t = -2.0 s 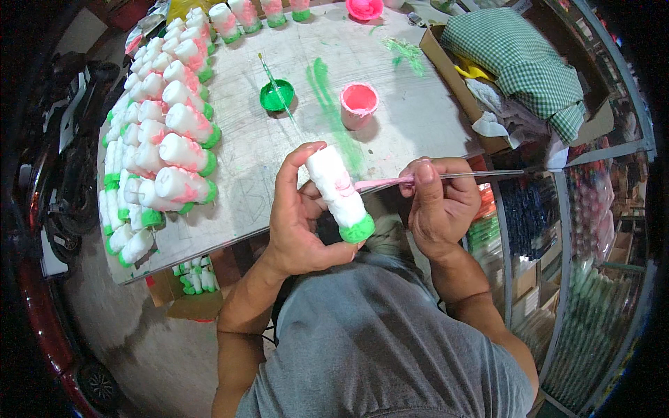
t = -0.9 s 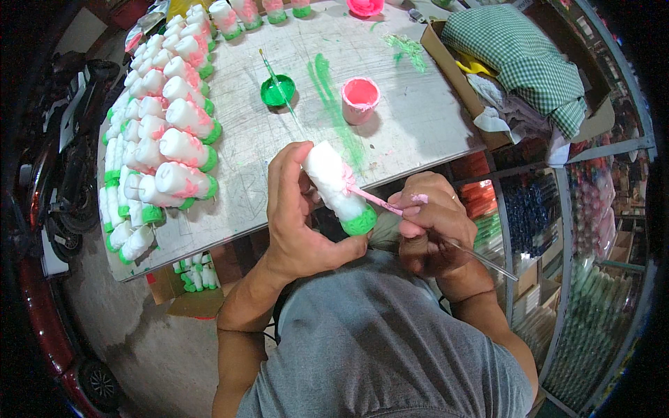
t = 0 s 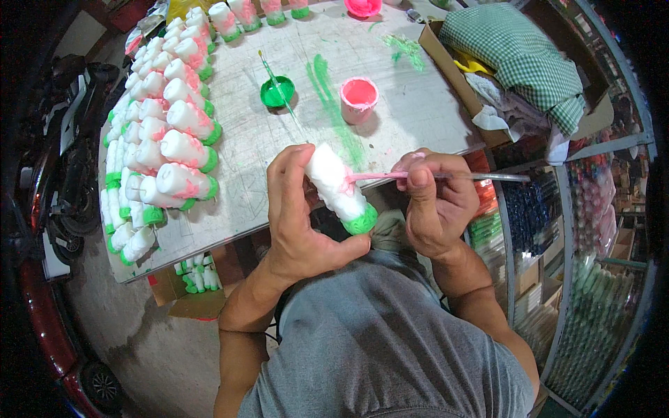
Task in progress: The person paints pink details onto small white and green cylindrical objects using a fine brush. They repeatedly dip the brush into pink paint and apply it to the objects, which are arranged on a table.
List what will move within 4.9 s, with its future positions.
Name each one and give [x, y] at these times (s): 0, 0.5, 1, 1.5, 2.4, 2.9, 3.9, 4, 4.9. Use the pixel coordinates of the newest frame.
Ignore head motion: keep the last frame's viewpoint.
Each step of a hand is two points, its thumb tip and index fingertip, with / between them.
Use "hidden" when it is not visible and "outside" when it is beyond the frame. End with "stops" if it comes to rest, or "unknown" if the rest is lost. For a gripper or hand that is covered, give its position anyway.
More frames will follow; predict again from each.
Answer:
white candle with green base: [341, 189] [343, 192] [345, 197] stops
pink-tipped paintbrush: [439, 176] [439, 176] [445, 188] [431, 223] [442, 158] [432, 240] [450, 193] [445, 210] [437, 187]
left hand: [363, 227]/[309, 145] [362, 228]/[315, 146] [361, 237]/[322, 148] [358, 243]/[324, 149] [359, 246]/[331, 151] [360, 229]/[330, 154] [358, 229]/[331, 153] [358, 227]/[331, 154] [369, 233]/[323, 155]
right hand: [415, 173]/[416, 167] [414, 177]/[416, 169] [415, 191]/[420, 180] [392, 218]/[406, 203] [432, 160]/[425, 154] [388, 225]/[403, 220] [422, 186]/[425, 182] [410, 197]/[418, 192] [421, 182]/[419, 178]

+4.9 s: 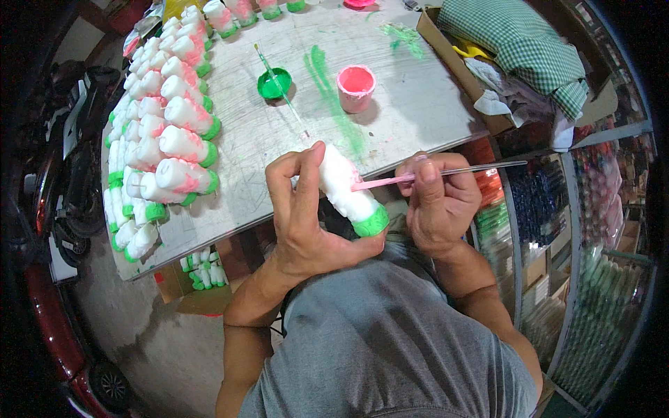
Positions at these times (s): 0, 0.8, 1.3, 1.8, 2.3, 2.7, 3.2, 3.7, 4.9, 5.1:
white candle with green base: [349, 189] [346, 192] [343, 193] [341, 194] [337, 193] [336, 192] [341, 195] [348, 198] stops
pink-tipped paintbrush: [439, 173] [437, 175] [445, 179] [431, 159] [418, 163] [439, 169] [434, 164] [445, 168] [441, 189] [441, 186]
left hand: [371, 222]/[320, 143] [370, 231]/[318, 140] [370, 239]/[317, 139] [364, 244]/[314, 136] [353, 243]/[316, 137] [348, 248]/[310, 139] [357, 243]/[312, 147] [358, 236]/[328, 147] [361, 242]/[339, 153] [361, 240]/[340, 153]
right hand: [422, 168]/[420, 164] [422, 179]/[420, 169] [438, 182]/[433, 171] [427, 157]/[418, 155] [420, 156]/[410, 155] [447, 164]/[436, 160] [437, 160]/[428, 154] [439, 167]/[433, 162] [418, 187]/[422, 176] [413, 186]/[418, 177]

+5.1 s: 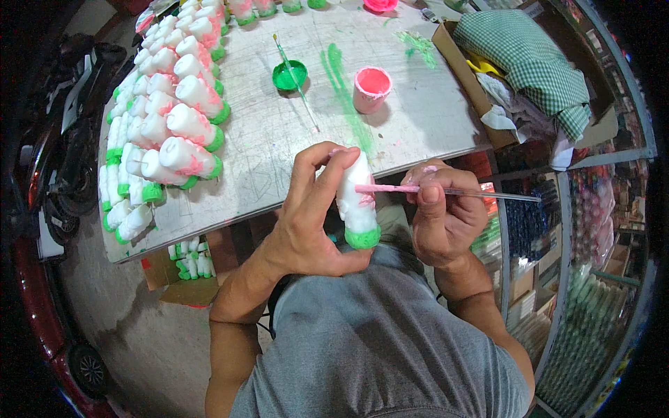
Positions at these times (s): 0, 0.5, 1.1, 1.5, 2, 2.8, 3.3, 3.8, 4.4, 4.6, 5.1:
white candle with green base: [358, 200] [358, 198] [358, 198] [358, 198] [358, 195] [344, 190] [347, 190] [350, 190] [340, 201] [344, 207] [354, 196]
pink-tipped paintbrush: [448, 191] [449, 208] [455, 208] [453, 203] [456, 204] [444, 187] [442, 199] [445, 203] [412, 167] [407, 168] [402, 159]
left hand: [363, 239]/[354, 150] [363, 237]/[352, 145] [362, 237]/[354, 144] [364, 236]/[352, 145] [364, 233]/[345, 137] [353, 235]/[314, 139] [359, 231]/[323, 142] [359, 228]/[327, 143] [342, 286]/[303, 137] [343, 283]/[312, 143] [354, 245]/[306, 132]
right hand: [422, 189]/[427, 180] [429, 208]/[431, 202] [432, 205]/[436, 198] [429, 198]/[430, 194] [433, 198]/[435, 192] [438, 189]/[433, 182] [424, 196]/[429, 188] [426, 197]/[430, 190] [429, 207]/[410, 165] [388, 274]/[383, 145] [368, 251]/[374, 137]

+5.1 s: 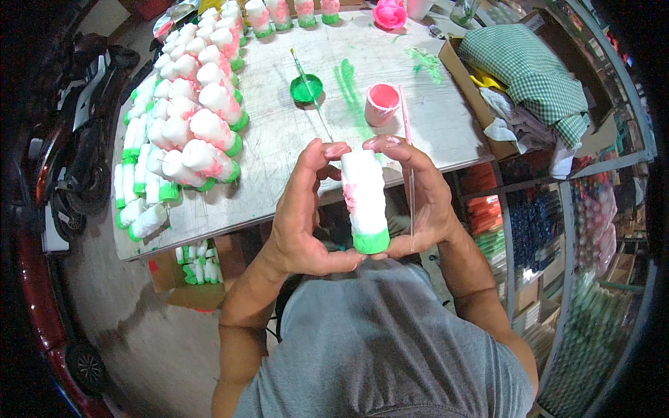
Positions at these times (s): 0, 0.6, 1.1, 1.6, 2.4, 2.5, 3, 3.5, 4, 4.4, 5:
white candle with green base: [366, 201] [352, 195] [346, 186] [348, 186] [347, 186] [346, 185] [346, 186] [354, 166] [355, 159] [355, 158] [355, 165]
pink-tipped paintbrush: [410, 167] [455, 182] [436, 199] [444, 202] [447, 225] [442, 226] [482, 173] [413, 79] [470, 108] [465, 190] [454, 192]
left hand: [364, 248]/[324, 140] [363, 246]/[304, 134] [357, 226]/[305, 130] [359, 221]/[316, 133] [352, 226]/[314, 133] [352, 223]/[312, 133] [352, 228]/[309, 132] [360, 208]/[325, 117] [366, 198]/[333, 111] [367, 195]/[323, 113] [366, 205]/[318, 116]
right hand: [377, 253]/[385, 147] [485, 213]/[445, 163] [436, 201]/[420, 194] [431, 202]/[422, 198] [427, 225]/[424, 213] [422, 226]/[419, 214] [471, 165]/[467, 158] [397, 86]/[402, 79] [442, 108]/[440, 101] [453, 197]/[449, 181] [444, 195]/[441, 181]

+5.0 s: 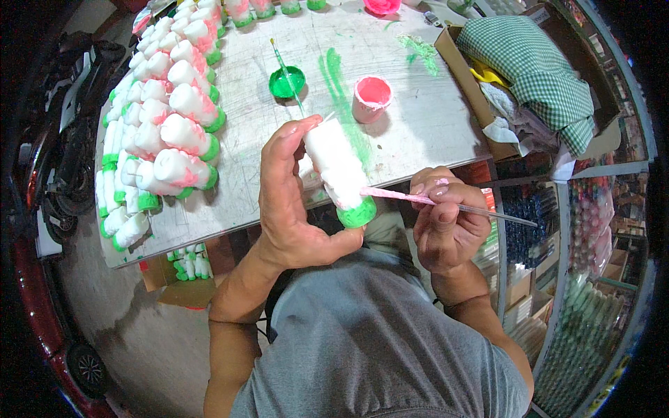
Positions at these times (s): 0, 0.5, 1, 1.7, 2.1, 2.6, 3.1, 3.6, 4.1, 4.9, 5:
white candle with green base: [339, 173] [339, 176] [334, 176] [338, 186] [337, 187] [338, 190] [337, 189] [337, 189] [340, 198] [344, 204] [345, 204]
pink-tipped paintbrush: [450, 205] [448, 200] [457, 199] [446, 207] [450, 202] [452, 215] [447, 223] [448, 221] [440, 190] [441, 167] [438, 171]
left hand: [353, 214]/[295, 120] [355, 221]/[297, 124] [355, 227]/[291, 121] [360, 243]/[300, 132] [358, 245]/[295, 135] [359, 244]/[302, 136] [356, 237]/[302, 138] [356, 248]/[298, 134] [354, 253]/[309, 140] [350, 272]/[319, 144] [351, 269]/[318, 144]
right hand: [439, 209]/[436, 192] [433, 200]/[431, 189] [455, 201]/[449, 188] [439, 206]/[432, 198] [444, 200]/[436, 192] [444, 218]/[435, 204] [435, 225]/[428, 210] [439, 221]/[431, 208] [442, 189]/[425, 180] [439, 154]/[421, 160] [438, 158]/[417, 165]

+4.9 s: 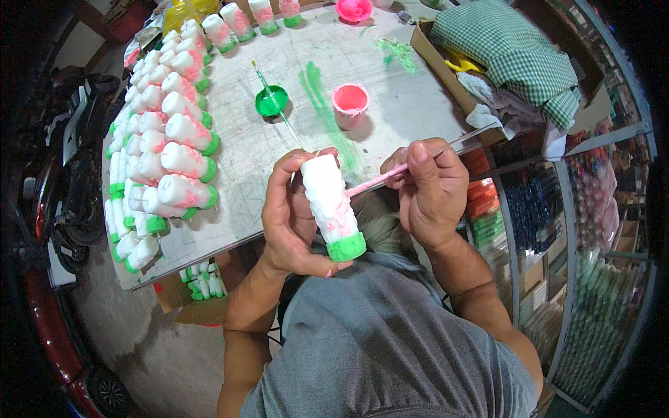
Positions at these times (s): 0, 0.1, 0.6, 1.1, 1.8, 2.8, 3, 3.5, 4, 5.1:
white candle with green base: [332, 208] [333, 207] [332, 208] [334, 207] [335, 209] [334, 212] [336, 212] [338, 212] [339, 206] [339, 194]
pink-tipped paintbrush: [420, 161] [418, 165] [418, 160] [422, 171] [437, 194] [431, 229] [444, 203] [438, 190] [442, 202] [381, 71]
left hand: [346, 271]/[302, 155] [346, 269]/[302, 155] [346, 267]/[303, 155] [350, 261]/[310, 156] [345, 249]/[313, 156] [340, 246]/[316, 161] [341, 247]/[316, 161] [347, 246]/[317, 161] [348, 242]/[315, 156] [352, 235]/[303, 148]
right hand: [416, 148]/[401, 157] [414, 152]/[398, 162] [411, 146]/[398, 159] [410, 162]/[403, 171] [417, 190]/[414, 190] [394, 231]/[399, 213] [425, 206]/[419, 200] [405, 189]/[406, 193] [413, 199]/[411, 195] [361, 87]/[371, 80]

